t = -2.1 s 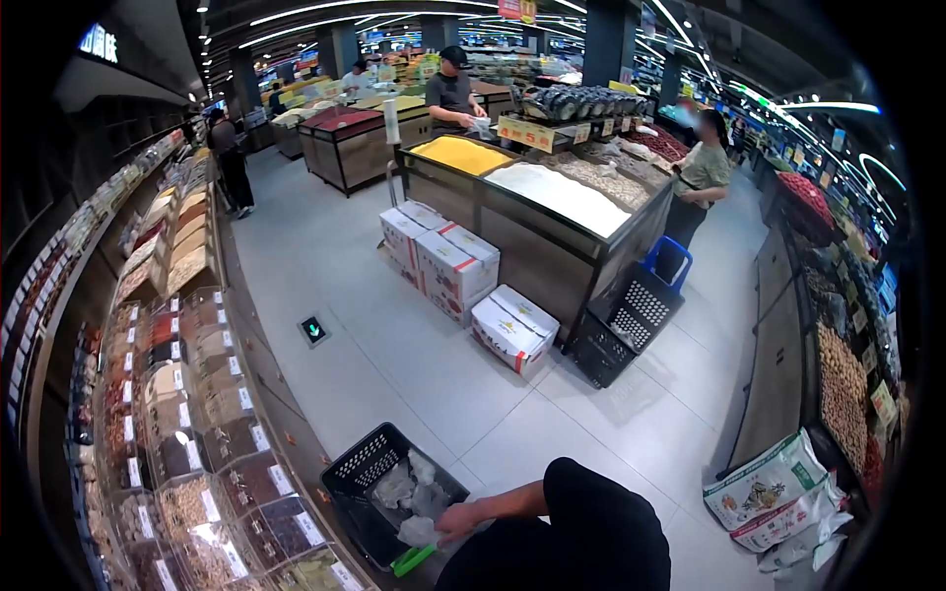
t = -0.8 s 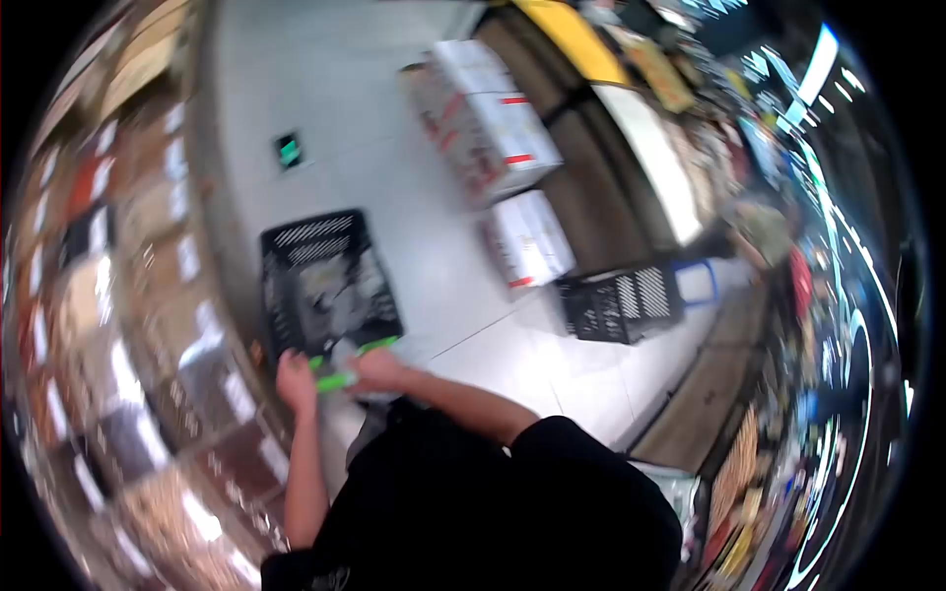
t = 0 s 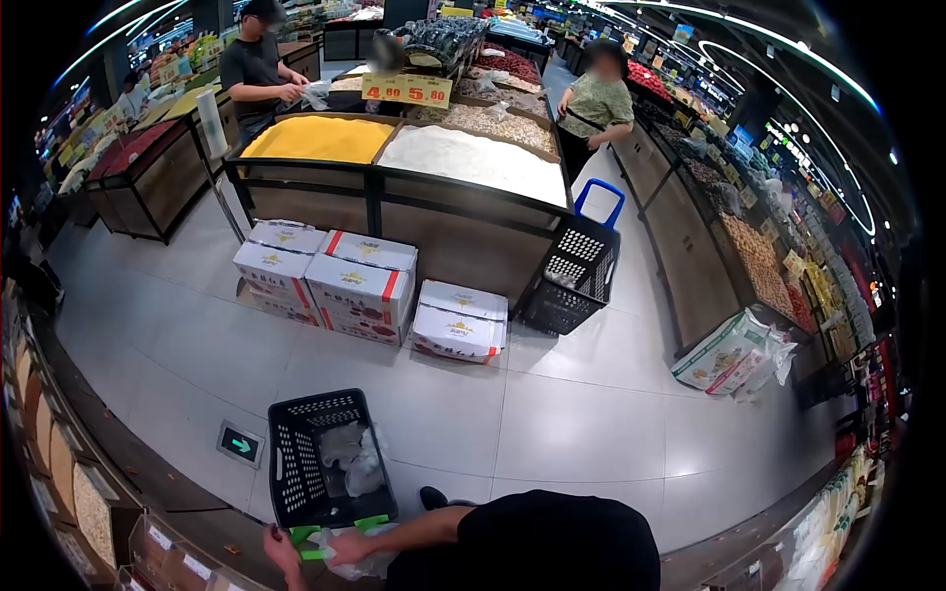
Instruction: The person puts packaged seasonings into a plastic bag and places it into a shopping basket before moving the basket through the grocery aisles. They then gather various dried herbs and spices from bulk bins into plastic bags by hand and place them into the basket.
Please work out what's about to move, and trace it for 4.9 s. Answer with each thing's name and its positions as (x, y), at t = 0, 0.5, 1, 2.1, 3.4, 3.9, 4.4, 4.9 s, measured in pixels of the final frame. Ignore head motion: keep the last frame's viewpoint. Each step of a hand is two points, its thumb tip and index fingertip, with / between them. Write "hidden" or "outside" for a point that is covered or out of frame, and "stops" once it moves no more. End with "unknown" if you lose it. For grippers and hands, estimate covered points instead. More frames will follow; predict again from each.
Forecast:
black shopping basket with green handle: (328, 465) (380, 419) (496, 419) (643, 478) (721, 516) (748, 527) stops
crumpled clear plastic bag: (355, 558) (296, 456) (430, 413) (648, 453) (734, 526) (782, 514) (767, 538) outside
left hand: (280, 530)/(275, 525) (301, 394)/(301, 387) (457, 364)/(456, 360) (672, 431)/(668, 429) (743, 495)/(738, 495) (787, 504)/(778, 510) (766, 537)/(759, 544) (750, 565)/(745, 568)
right hand: (330, 565)/(336, 549) (287, 448)/(298, 455) (417, 401)/(422, 410) (648, 442)/(643, 455) (744, 511)/(735, 519) (785, 507)/(783, 514) (772, 536)/(768, 544) outside

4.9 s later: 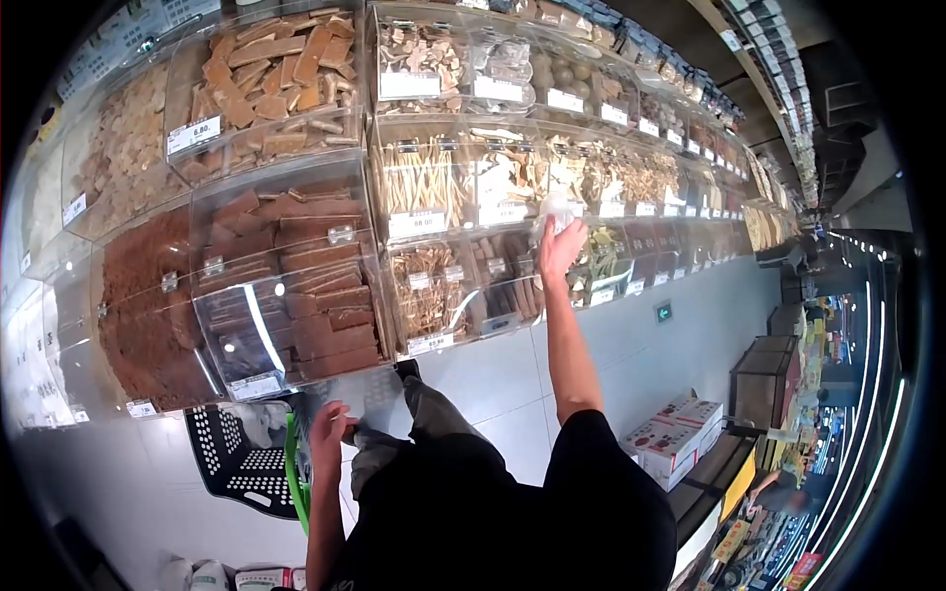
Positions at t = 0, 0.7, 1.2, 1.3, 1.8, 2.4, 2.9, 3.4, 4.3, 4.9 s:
black shopping basket with green handle: (248, 461) (248, 461) (240, 475) (240, 472) (230, 471) (228, 459) (238, 445) stops
crumpled clear plastic bag: (556, 217) (424, 208) (279, 516) (281, 514) (252, 497) (273, 423) (250, 458) (251, 489) (248, 481) (230, 490)
loose clear plastic bag: (313, 364) (313, 364) (313, 364) (313, 364) (313, 364) (249, 416) (240, 457) hidden hidden hidden
small clear bag of reddish-brown spice: hidden hidden hidden hidden hidden hidden (192, 491) (192, 491) (247, 434) (244, 449)
left hand: (341, 417)/(342, 406) (356, 409)/(349, 399) (273, 533)/(269, 526) (269, 548)/(266, 542) (252, 526)/(245, 524) (250, 523)/(243, 522) (244, 508)/(248, 504) (249, 492)/(252, 482) (254, 486)/(247, 482) (229, 497)/(225, 497)
right hand: (547, 216)/(567, 220) (420, 221)/(427, 207) (294, 511)/(277, 507) (293, 513)/(278, 511) (259, 500)/(246, 494) (271, 432)/(268, 423) (250, 464)/(252, 454) (244, 494)/(245, 488) (262, 421)/(262, 416) (224, 481)/(228, 476)

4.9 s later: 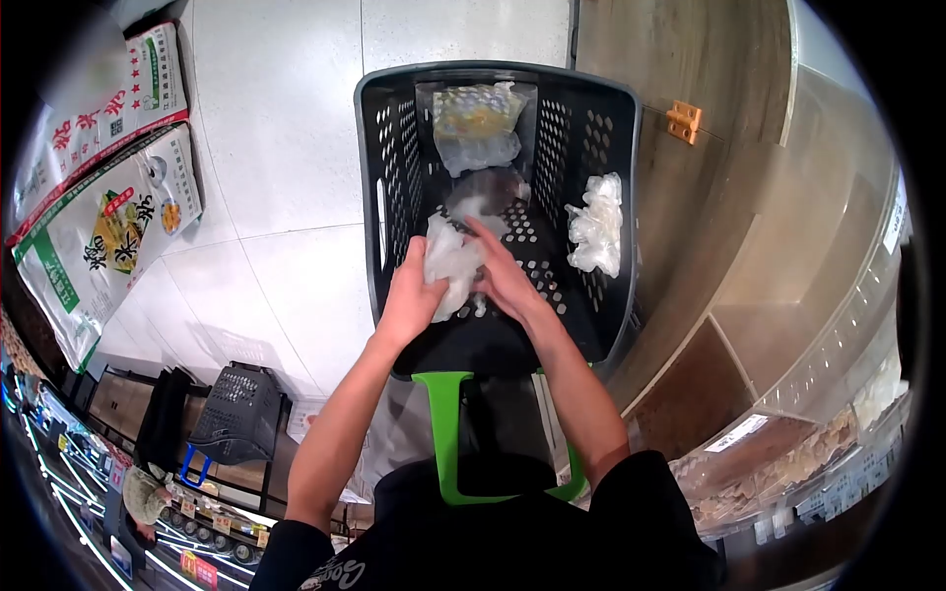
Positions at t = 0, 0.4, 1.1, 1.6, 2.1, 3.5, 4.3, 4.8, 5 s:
black shopping basket with green handle: (498, 225) (498, 225) (501, 222) (478, 213) (473, 228) (384, 233) (430, 211) (435, 207) (437, 205)
crumpled clear plastic bag: (451, 263) (416, 240) (398, 253) (507, 209) (491, 258) (407, 334) (399, 284) (408, 282) (409, 283)
left hand: (443, 276)/(433, 246) (386, 297)/(374, 265) (374, 270)/(365, 223) (378, 280)/(358, 240) (388, 310)/(361, 293) (363, 302)/(388, 308) (399, 309)/(382, 284) (406, 303)/(383, 279) (402, 300)/(377, 275)
right hand: (471, 246)/(465, 223) (426, 246)/(422, 228) (394, 264)/(399, 237) (510, 203)/(512, 199) (498, 250)/(508, 242) (389, 322)/(406, 284) (400, 291)/(389, 273) (404, 282)/(398, 271) (404, 287)/(403, 274)

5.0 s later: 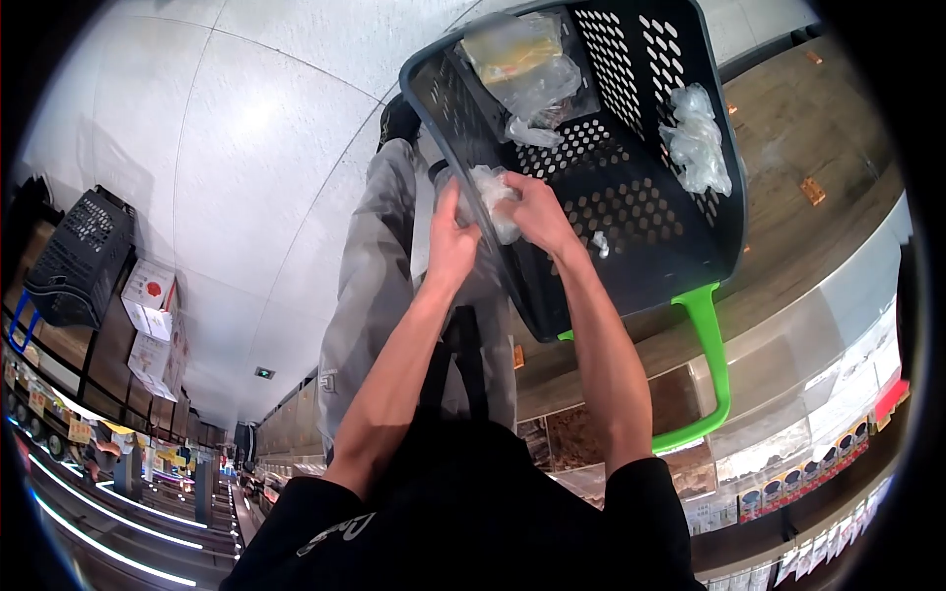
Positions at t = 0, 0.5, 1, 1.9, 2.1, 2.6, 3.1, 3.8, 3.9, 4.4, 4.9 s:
black shopping basket with green handle: (584, 163) (585, 165) (585, 168) (591, 169) (598, 170) (593, 153) (615, 164) (595, 160) stops
crumpled clear plastic bag: (492, 204) (499, 197) (503, 202) (506, 208) (511, 217) (535, 227) stops
crumpled clear plastic bag: (542, 89) (542, 89) (542, 89) (542, 89) (542, 89) (542, 89) (542, 89) (523, 116) (555, 138) (558, 189) (500, 173)
clear bag with yellow seasoning packets: (511, 49) (511, 49) (511, 49) (511, 49) (511, 49) (522, 60) (554, 52) (525, 64) stops
left hand: (484, 219)/(470, 174) (484, 216)/(473, 175) (483, 222)/(482, 192) (496, 197)/(488, 170) (497, 198)/(491, 174) (488, 204)/(479, 176) (499, 202)/(497, 178) (490, 206)/(479, 177) (484, 203)/(468, 164) (548, 200)/(565, 173) (489, 237)/(477, 190)
right hand: (497, 207)/(492, 190) (507, 203)/(504, 190) (518, 205)/(524, 175) (491, 243)/(513, 188) (493, 243)/(514, 200) (552, 78)/(553, 80) (556, 75)/(556, 74) (518, 126)/(522, 128) (546, 155)/(544, 160) (549, 225)/(578, 161) (507, 186)/(515, 183)

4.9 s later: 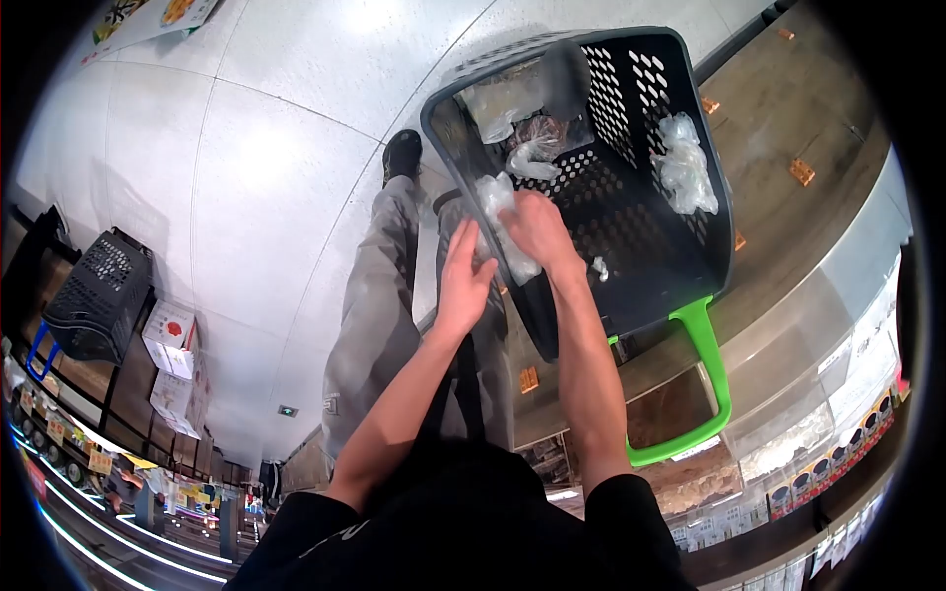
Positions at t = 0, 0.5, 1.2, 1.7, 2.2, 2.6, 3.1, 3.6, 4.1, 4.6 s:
black shopping basket with green handle: (588, 189) (590, 190) (584, 186) (564, 184) (564, 184) (583, 190) (634, 187) (733, 180) (801, 96) hidden
small clear bag of reddish-brown spice: (537, 146) (537, 146) (537, 146) (540, 138) (531, 184) (614, 242) (681, 345) (689, 353) (832, 242) hidden
left hand: (492, 265)/(477, 223) (491, 266)/(477, 215) (494, 264)/(471, 213) (458, 245)/(441, 208) (482, 260)/(465, 231) (613, 461)/(624, 440) (616, 457)/(647, 429) (674, 441)/(697, 424) (853, 337)/(865, 314) unknown
right hand: (504, 216)/(512, 212) (508, 215)/(507, 189) (499, 212)/(491, 203) (523, 160)/(543, 141) (568, 190)/(572, 184) (662, 313)/(662, 297) (705, 451)/(708, 435) (711, 461)/(728, 449) (858, 363)/(877, 347) unknown

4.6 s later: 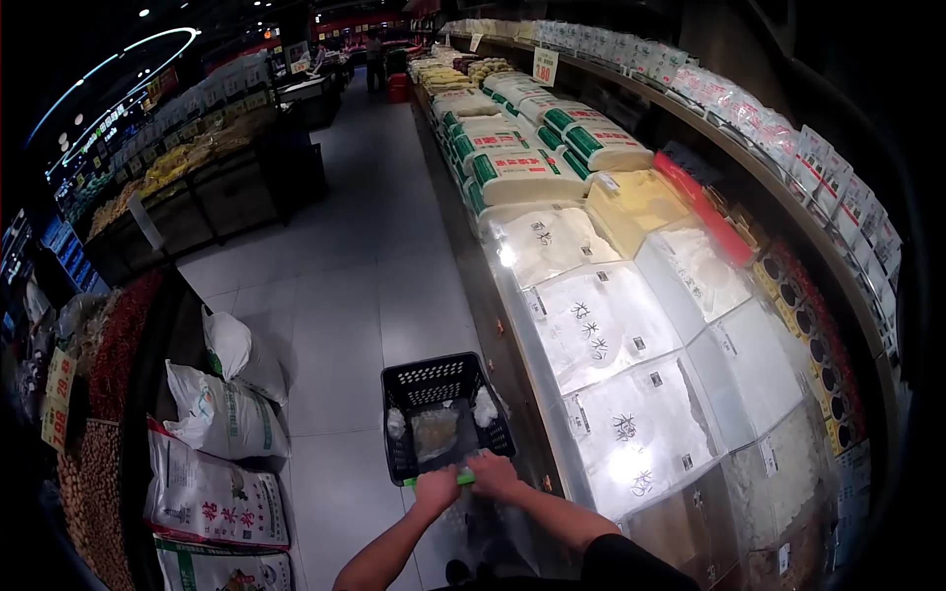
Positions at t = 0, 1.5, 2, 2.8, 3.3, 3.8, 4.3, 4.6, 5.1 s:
black shopping basket with green handle: (446, 420) (413, 241) (411, 203) (395, 184) (357, 187) (331, 202) (320, 202) (316, 203) (313, 222)
small clear bag of reddish-brown spice: (470, 462) (418, 215) (415, 175) (405, 146) (379, 139) (338, 145) (315, 149) (307, 154) (299, 171)
left hand: (457, 481)/(450, 476) (403, 230)/(401, 228) (402, 184)/(400, 182) (405, 147)/(404, 150) (384, 137)/(383, 140) (351, 138)/(349, 142) (324, 139)/(324, 142) (314, 144)/(314, 147) (305, 164)/(305, 168)
right hand: (475, 481)/(474, 467) (418, 227)/(419, 222) (414, 181)/(414, 180) (413, 146)/(411, 146) (385, 135)/(381, 138) (343, 138)/(340, 140) (315, 141)/(314, 143) (308, 148)/(304, 149) (295, 170)/(295, 173)

